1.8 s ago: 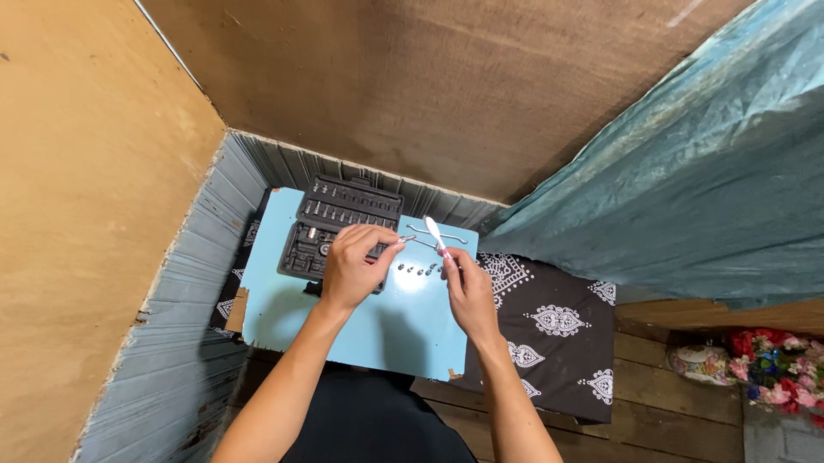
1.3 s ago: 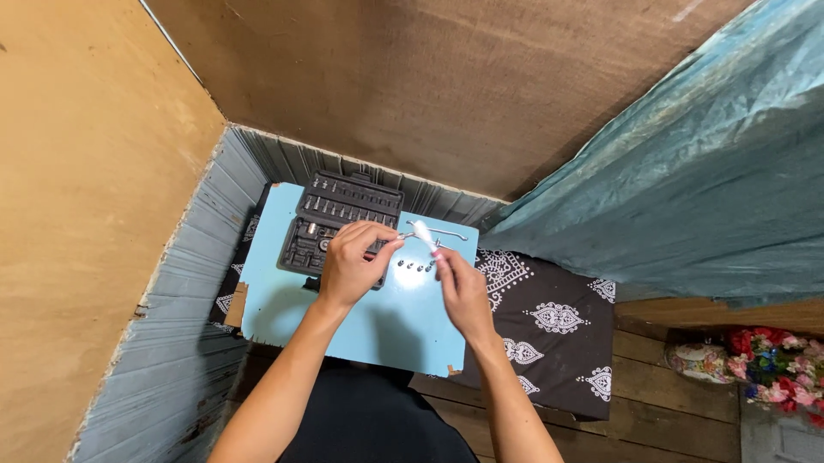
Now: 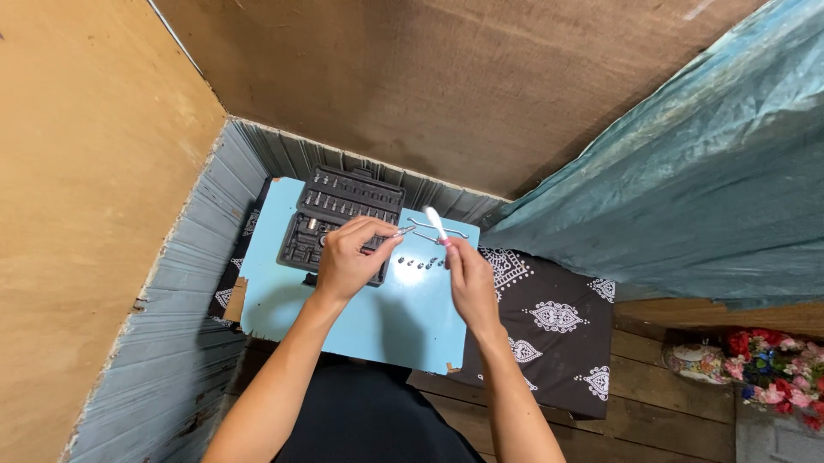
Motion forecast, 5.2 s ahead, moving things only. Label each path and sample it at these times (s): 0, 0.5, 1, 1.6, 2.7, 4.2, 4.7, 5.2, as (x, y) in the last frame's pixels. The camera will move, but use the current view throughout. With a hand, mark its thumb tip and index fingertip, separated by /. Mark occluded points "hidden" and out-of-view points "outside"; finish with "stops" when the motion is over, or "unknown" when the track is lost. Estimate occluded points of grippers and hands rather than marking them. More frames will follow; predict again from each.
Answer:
white and pink toothbrush: (443, 235) (425, 247) (430, 246) (437, 229) (431, 244) (426, 240) (443, 239) (435, 242)
right hand: (451, 247)/(443, 241) (432, 257)/(425, 252) (440, 255)/(431, 251) (424, 242)/(424, 239) (436, 254)/(431, 241) (433, 251)/(423, 247) (448, 251)/(441, 245) (440, 252)/(434, 248)

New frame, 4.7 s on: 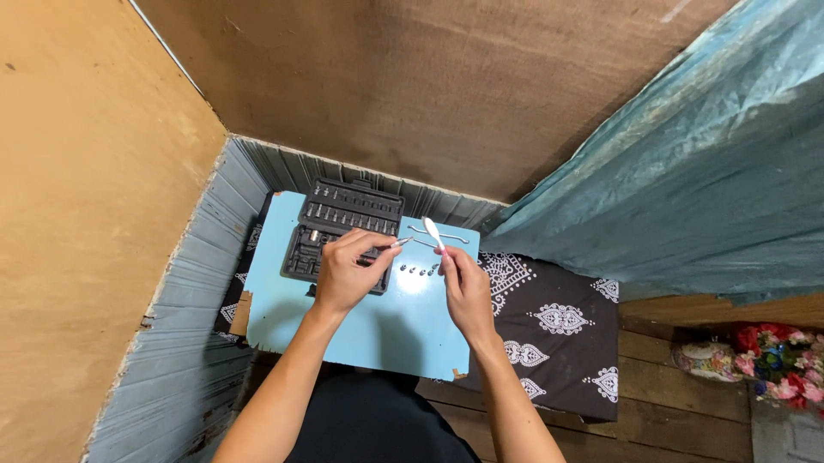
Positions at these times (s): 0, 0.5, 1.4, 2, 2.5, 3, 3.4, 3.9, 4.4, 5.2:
white and pink toothbrush: (440, 246) (433, 249) (441, 237) (439, 248) (422, 258) (438, 244) (441, 238) (424, 260) (434, 256) (436, 245)
small metal bit socket: (403, 242) (402, 242) (415, 249) (405, 244) (396, 246) (412, 255) (415, 249) (401, 250) (406, 246) (413, 258)
left hand: (396, 251)/(392, 240) (397, 251)/(393, 242) (405, 259)/(401, 252) (397, 253)/(391, 246) (394, 251)/(389, 244) (408, 264)/(402, 253) (406, 259)/(400, 251) (399, 254)/(395, 247) (399, 254)/(395, 247) (410, 269)/(404, 256)
right hand: (446, 257)/(438, 251) (438, 258)/(432, 254) (429, 251)/(431, 239) (443, 255)/(438, 254) (426, 265)/(422, 262) (424, 253)/(426, 251) (425, 253)/(427, 244) (430, 265)/(423, 262) (438, 261)/(429, 258) (423, 257)/(424, 254)

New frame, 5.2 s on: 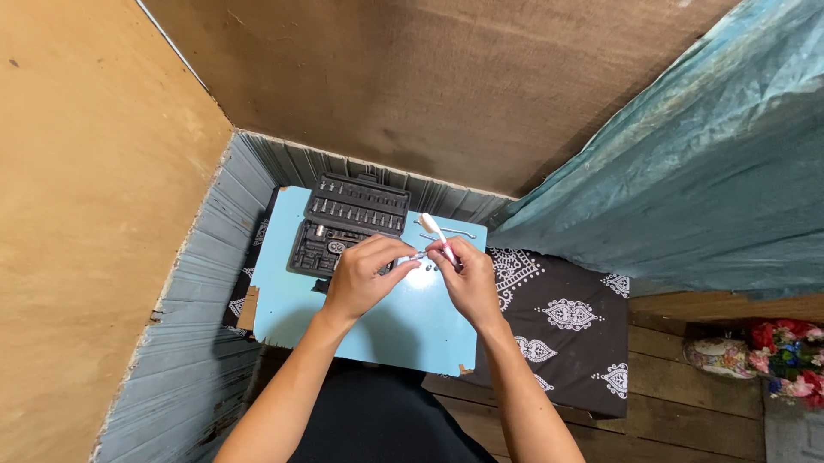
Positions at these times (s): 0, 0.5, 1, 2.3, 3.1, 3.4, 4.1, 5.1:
white and pink toothbrush: (443, 242) (450, 248) (435, 260) (446, 243) (444, 257) (450, 251) (447, 244) (442, 262)
right hand: (430, 253)/(431, 250) (456, 254)/(449, 253) (440, 266)/(435, 264) (448, 249)/(436, 251) (449, 263)/(444, 261) (455, 257)/(450, 255) (433, 258)/(433, 253) (446, 269)/(440, 267)

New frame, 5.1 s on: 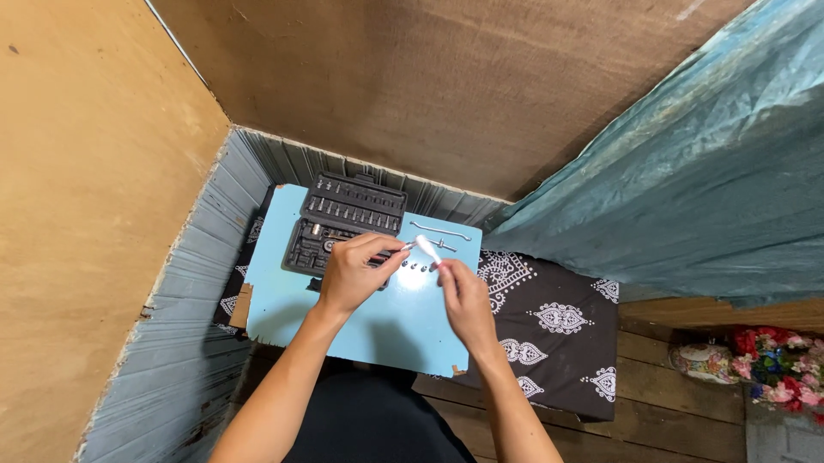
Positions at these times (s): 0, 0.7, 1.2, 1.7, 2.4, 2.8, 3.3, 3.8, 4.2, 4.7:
white and pink toothbrush: (438, 261) (449, 246) (440, 241) (435, 265) (448, 252) (441, 242) (449, 239) (434, 263) (443, 253) (436, 250)
small metal bit socket: (408, 246) (410, 248) (417, 253) (409, 249) (411, 247) (420, 254) (424, 249) (409, 249) (410, 246) (417, 257)
right hand: (442, 269)/(436, 267) (446, 257)/(445, 252) (429, 254)/(428, 250) (438, 274)/(433, 267) (452, 263)/(446, 257) (433, 256)/(434, 252) (439, 255)/(438, 249) (438, 272)/(435, 266) (446, 264)/(441, 258) (427, 262)/(426, 253)

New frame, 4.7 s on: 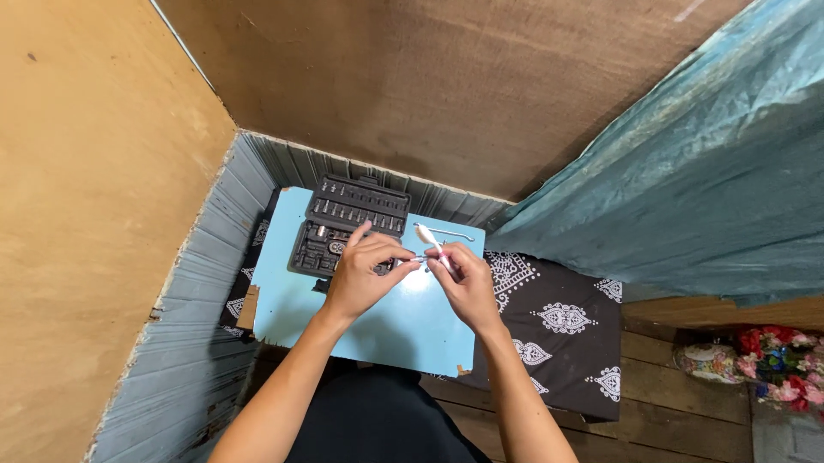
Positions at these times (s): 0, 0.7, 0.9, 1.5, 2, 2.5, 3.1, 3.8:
white and pink toothbrush: (439, 251) (427, 265) (446, 256) (444, 255) (439, 247) (435, 259) (432, 261) (437, 253)
small metal bit socket: (420, 258) (406, 254) (411, 249) (411, 247) (421, 257) (408, 248) (405, 245) (411, 252)
left hand: (417, 269)/(410, 261) (403, 259)/(401, 250) (403, 259)/(401, 250) (404, 257)/(401, 248) (414, 265)/(410, 253) (407, 253)/(404, 241) (405, 253)/(402, 240) (409, 260)/(408, 246)
right hand: (430, 263)/(429, 254) (430, 272)/(424, 270) (449, 264)/(442, 262) (446, 263)/(440, 261) (430, 259)/(431, 254) (439, 264)/(429, 259) (437, 267)/(430, 264) (427, 267)/(419, 253)

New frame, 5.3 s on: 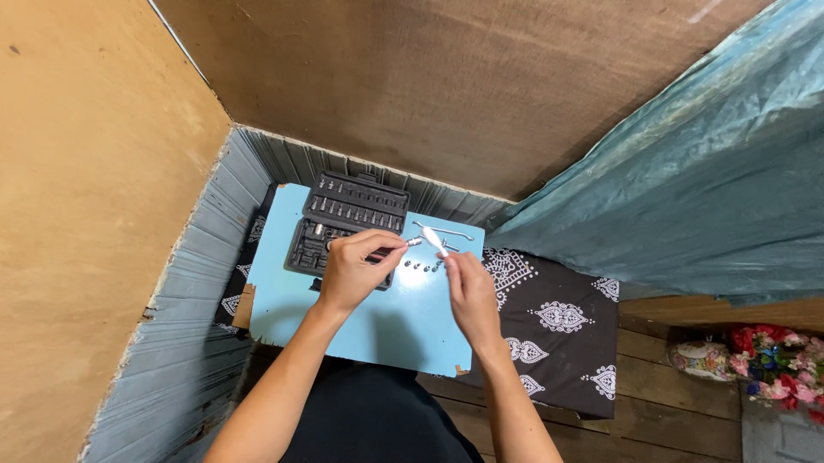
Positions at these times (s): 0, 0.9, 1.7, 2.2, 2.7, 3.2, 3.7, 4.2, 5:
white and pink toothbrush: (443, 252) (441, 245) (440, 256) (457, 242) (446, 241) (432, 259) (446, 254) (447, 251) (448, 244)
left hand: (403, 249)/(403, 240) (409, 258)/(408, 249) (401, 250)/(401, 243) (405, 256)/(405, 249) (414, 262)/(412, 254) (405, 252)/(404, 241) (403, 248)/(400, 243) (402, 246)/(399, 243) (406, 256)/(405, 249)
right hand: (448, 259)/(441, 256) (428, 259)/(427, 249) (444, 262)/(435, 260) (450, 254)/(449, 244) (433, 256)/(431, 249) (434, 269)/(431, 256) (447, 262)/(441, 254) (448, 261)/(443, 252) (431, 258)/(432, 248)

